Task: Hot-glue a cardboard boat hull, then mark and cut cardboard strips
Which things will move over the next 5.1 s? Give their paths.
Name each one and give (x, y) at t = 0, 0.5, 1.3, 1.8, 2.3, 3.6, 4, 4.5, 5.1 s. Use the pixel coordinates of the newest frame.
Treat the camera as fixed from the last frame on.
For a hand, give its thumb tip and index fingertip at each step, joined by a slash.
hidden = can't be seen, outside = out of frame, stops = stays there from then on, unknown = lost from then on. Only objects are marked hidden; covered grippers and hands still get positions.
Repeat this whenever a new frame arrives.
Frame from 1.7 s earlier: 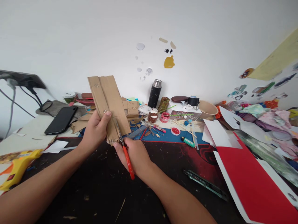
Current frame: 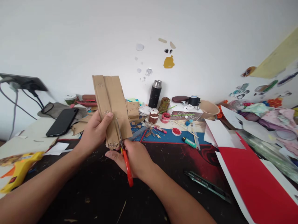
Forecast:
brown cardboard piece: (112, 109) (109, 108) (108, 107) (111, 109) (112, 110) (114, 111) (117, 114) (115, 111) (113, 110)
right hand: (105, 155)/(118, 152) (109, 150)/(120, 153) (110, 147)/(120, 154) (108, 149)/(118, 153) (100, 165)/(117, 152) (100, 162)/(121, 154) (101, 158)/(118, 153) (101, 158)/(118, 154) (108, 152)/(120, 154)

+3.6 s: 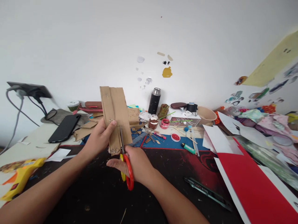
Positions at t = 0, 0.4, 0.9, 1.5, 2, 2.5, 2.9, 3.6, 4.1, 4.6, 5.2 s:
right hand: (102, 168)/(122, 160) (102, 164)/(119, 160) (102, 164)/(118, 160) (109, 159)/(120, 161) (107, 159)/(119, 161) (108, 160)/(119, 161) (103, 162)/(115, 160) (103, 163)/(115, 157) (100, 173)/(115, 158) (102, 164)/(115, 161) (106, 158)/(118, 161)

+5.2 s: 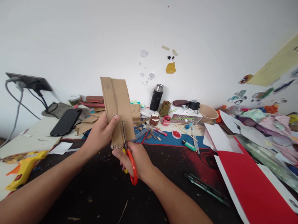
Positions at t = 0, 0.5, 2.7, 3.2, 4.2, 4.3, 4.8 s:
brown cardboard piece: (118, 111) (116, 110) (92, 96) (129, 125) (135, 120) (138, 115) (140, 114)
scissors with red and yellow handles: (126, 148) (127, 147) (134, 140) (144, 134) (147, 133) stops
left hand: (119, 114)/(119, 113) (118, 114)/(118, 115) (98, 97)/(99, 100) (132, 125)/(130, 127) (127, 134)/(128, 134) (125, 130)/(124, 133) (126, 128)/(122, 132)
right hand: (107, 152)/(119, 155) (109, 150)/(123, 156) (121, 138)/(125, 143) (136, 127)/(138, 136) (138, 127)/(143, 138) (138, 128)/(143, 140) (139, 127)/(144, 136)

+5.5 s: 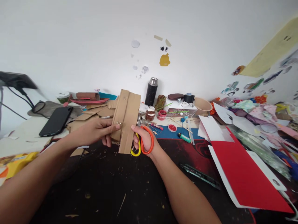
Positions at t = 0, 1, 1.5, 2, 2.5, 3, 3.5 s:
brown cardboard piece: (126, 119) (95, 85) (100, 91) (106, 98) (105, 99) (108, 96) (106, 101)
scissors with red and yellow handles: (140, 129) (129, 134) (124, 136) (125, 137) stops
left hand: (123, 126)/(120, 134) (108, 104)/(108, 111) (108, 108)/(110, 118) (110, 109)/(105, 124) (111, 111)/(107, 124) (114, 114)/(108, 125) (113, 108)/(112, 115)

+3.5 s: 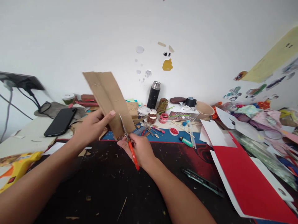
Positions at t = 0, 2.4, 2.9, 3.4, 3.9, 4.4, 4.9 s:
brown cardboard piece: (110, 104) (116, 111) (117, 111) (110, 112) stops
scissors with red and yellow handles: (129, 139) (127, 142) (128, 141) (125, 145) (127, 142) stops
right hand: (114, 143)/(121, 144) (115, 142)/(126, 148) (115, 142)/(125, 148) (113, 147)/(126, 150) (116, 144)/(127, 148) (119, 142)/(127, 148) (121, 141)/(130, 147)

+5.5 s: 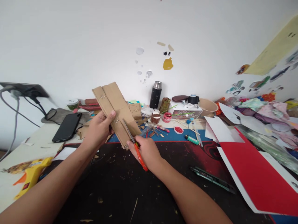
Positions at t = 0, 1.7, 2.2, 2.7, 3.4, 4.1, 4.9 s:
brown cardboard piece: (117, 114) (119, 115) (121, 117) (121, 117) (121, 117) (119, 114) (123, 118)
scissors with red and yellow handles: (135, 143) (135, 144) (134, 145) (134, 145) (134, 146) (131, 147) (133, 149)
right hand: (127, 142)/(135, 150) (121, 147)/(134, 150) (123, 146)/(134, 151) (124, 146)/(133, 151) (124, 146)/(133, 152) (112, 167)/(128, 152) (115, 156)/(129, 152)

